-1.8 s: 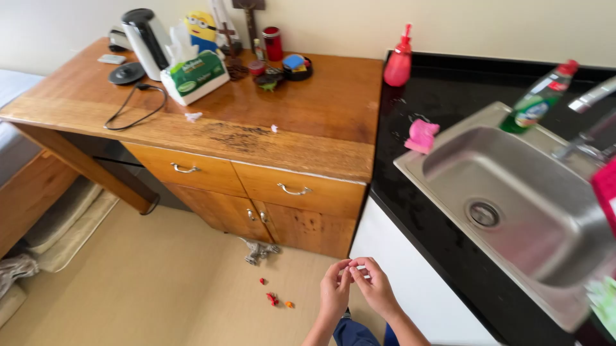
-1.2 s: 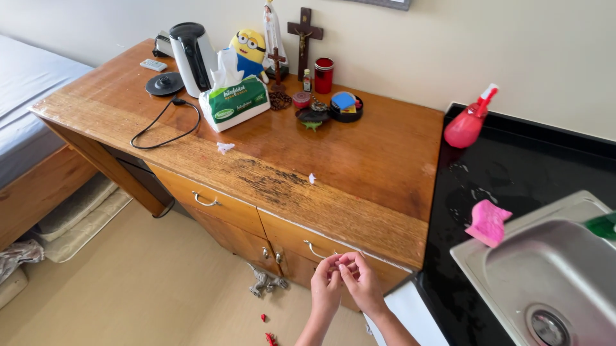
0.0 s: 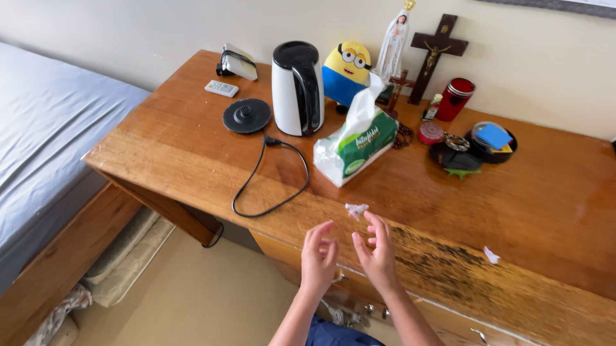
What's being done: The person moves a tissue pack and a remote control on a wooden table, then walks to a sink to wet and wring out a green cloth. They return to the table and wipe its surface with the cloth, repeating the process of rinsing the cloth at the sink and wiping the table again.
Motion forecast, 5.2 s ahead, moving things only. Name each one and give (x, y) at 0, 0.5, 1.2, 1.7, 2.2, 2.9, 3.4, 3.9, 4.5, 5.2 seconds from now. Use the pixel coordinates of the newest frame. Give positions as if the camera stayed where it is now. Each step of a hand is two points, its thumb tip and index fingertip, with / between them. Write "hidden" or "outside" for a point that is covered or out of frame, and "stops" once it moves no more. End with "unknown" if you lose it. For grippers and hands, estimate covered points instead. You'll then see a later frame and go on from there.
green and white tissue pack: (356, 146) (338, 139) (297, 149) (284, 147) (225, 128) (190, 115) (194, 108) (209, 117) (220, 122) (262, 118)
black round kettle base with cord: (247, 115) (247, 115) (247, 115) (247, 115) (247, 115) (244, 113) (249, 136) (295, 165) (330, 180) (330, 180)
white and black electric kettle: (297, 89) (297, 89) (297, 89) (297, 89) (297, 89) (297, 89) (297, 89) (297, 89) (278, 82) (334, 106)
left hand: (336, 241)/(332, 224) (330, 178)/(304, 138) (275, 165)/(280, 136) (268, 182)/(271, 146) (212, 154)/(207, 140) (173, 133)/(169, 127) (179, 124)/(175, 118) (190, 128)/(189, 121) (198, 127)/(198, 122) (246, 125)/(243, 121)
right hand: (355, 235)/(366, 213) (334, 174)/(341, 162) (318, 171)/(339, 157) (301, 163)/(321, 142) (252, 135)/(266, 117) (246, 124)/(253, 114) (252, 143)/(258, 136) (301, 171)/(295, 166) (311, 121)/(315, 121) (350, 143)/(364, 139)

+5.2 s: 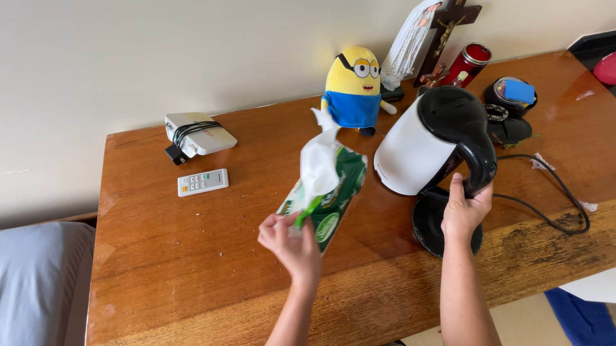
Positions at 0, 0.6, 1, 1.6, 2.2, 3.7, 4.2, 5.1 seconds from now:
green and white tissue pack: (322, 197) (359, 182) stops
small white remote control: (202, 182) (202, 182) (202, 182) (218, 187) (254, 191) (428, 265) (431, 265) (578, 320)
white router wrapped in black cable: (199, 134) (199, 134) (199, 134) (203, 139) (200, 151) (405, 270) (407, 247) (446, 261)
left hand: (306, 218)/(300, 216) (369, 227)/(331, 196) (213, 203)/(178, 187) (213, 146)/(175, 144) (200, 156)/(171, 148) (415, 297)/(396, 261) (421, 265)/(384, 242) (566, 336)/(572, 304)
right hand: (457, 175)/(473, 164) (399, 221)/(428, 213) (251, 206)/(246, 191) (226, 200)/(223, 173) (260, 208)/(270, 189) (420, 289)/(430, 274) (424, 286)/(438, 272) (555, 336)/(578, 330)

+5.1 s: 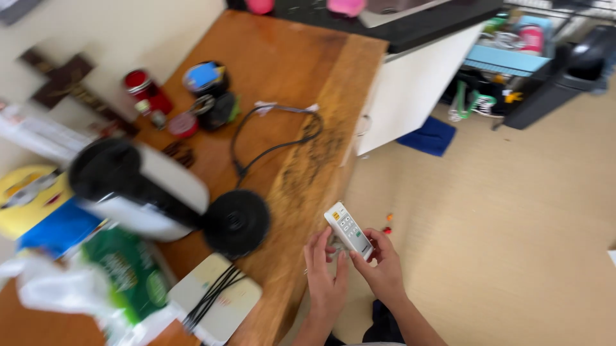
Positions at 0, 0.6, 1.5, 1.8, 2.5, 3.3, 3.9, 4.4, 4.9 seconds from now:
small white remote control: (348, 231) (463, 175) (522, 57) (544, 35) (534, 18) (493, 54) (486, 53) outside hidden
left hand: (344, 255)/(329, 229) (460, 188)/(446, 166) (512, 56)/(500, 49) (535, 27)/(524, 25) (523, 29)/(516, 29) (504, 62)/(498, 65) (502, 61)/(496, 65) (526, 17)/(519, 20) outside
right hand: (352, 253)/(362, 232) (469, 194)/(477, 177) (535, 63)/(531, 58) (561, 38)/(552, 35) (543, 20)/(540, 21) (501, 53)/(501, 53) (495, 55)/(494, 51) outside outside

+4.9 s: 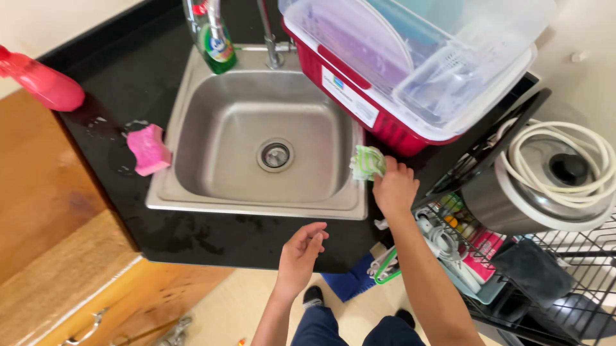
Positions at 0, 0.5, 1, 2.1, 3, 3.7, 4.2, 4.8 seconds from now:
green and white striped cloth: (368, 162) (301, 168) (298, 165) (280, 179) (284, 140) (286, 119) (284, 141) (283, 159)
chrome faucet handle: (288, 46) (288, 46) (288, 46) (288, 46) (288, 46) (307, 69) (305, 60) (305, 60)
left hand: (320, 237)/(325, 225) (298, 161)/(283, 149) (288, 149)/(286, 149) (270, 146)/(270, 149) (276, 130)/(272, 129) (279, 110)/(276, 108) (277, 114)/(274, 116) (271, 124)/(281, 128)
right hand: (376, 177)/(387, 159) (305, 178)/(302, 164) (298, 147)/(290, 164) (279, 142)/(261, 150) (289, 109)/(300, 96) (312, 89)/(320, 63) (282, 100)/(284, 99) (262, 102)/(267, 117)

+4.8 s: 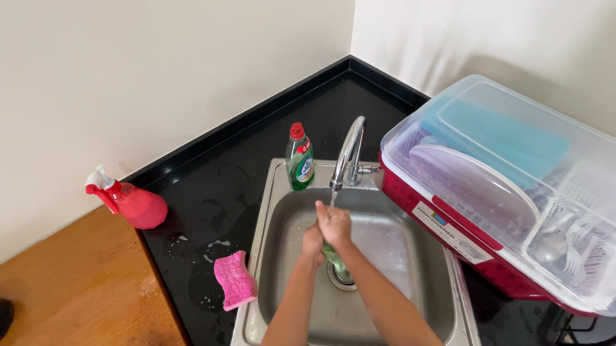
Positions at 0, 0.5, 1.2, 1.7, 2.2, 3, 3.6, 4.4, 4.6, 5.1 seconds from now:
green and white striped cloth: (332, 255) (328, 233) (331, 233) (333, 233) (328, 241) hidden hidden (332, 288) (348, 267) (359, 268)
left hand: (320, 218)/(330, 221) (313, 207)/(320, 213) (329, 215)/(329, 222) (326, 217)/(323, 227) (327, 225)/(320, 225) (327, 226)/(327, 236) (327, 240)/(329, 241) (332, 264)/(344, 270) (326, 250)/(333, 245) (354, 280)/(340, 261)
right hand: (317, 203)/(320, 215) (336, 236)/(333, 223) (332, 216)/(320, 223) (335, 207)/(343, 200) (349, 181)/(369, 165) (335, 221)/(324, 233) (336, 236)/(334, 251) (325, 277)/(333, 282) (354, 252)/(353, 258) (358, 270)/(368, 262)

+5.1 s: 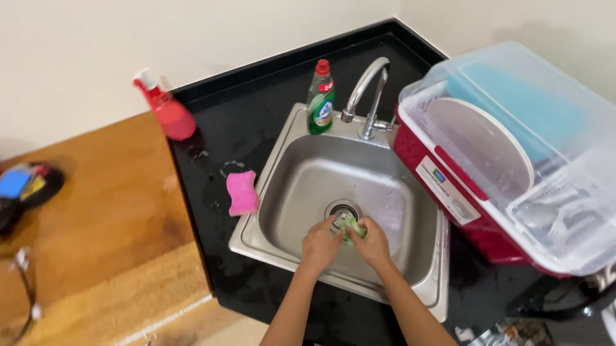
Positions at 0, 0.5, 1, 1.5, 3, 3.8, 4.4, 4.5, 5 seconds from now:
green and white striped cloth: (349, 227) (324, 258) outside outside outside outside outside outside outside
left hand: (341, 234)/(333, 216) (323, 270)/(313, 251) outside/(207, 340) outside outside outside outside outside outside
right hand: (348, 229)/(360, 225) (331, 257)/(334, 247) (214, 335)/(211, 328) outside outside outside outside outside outside

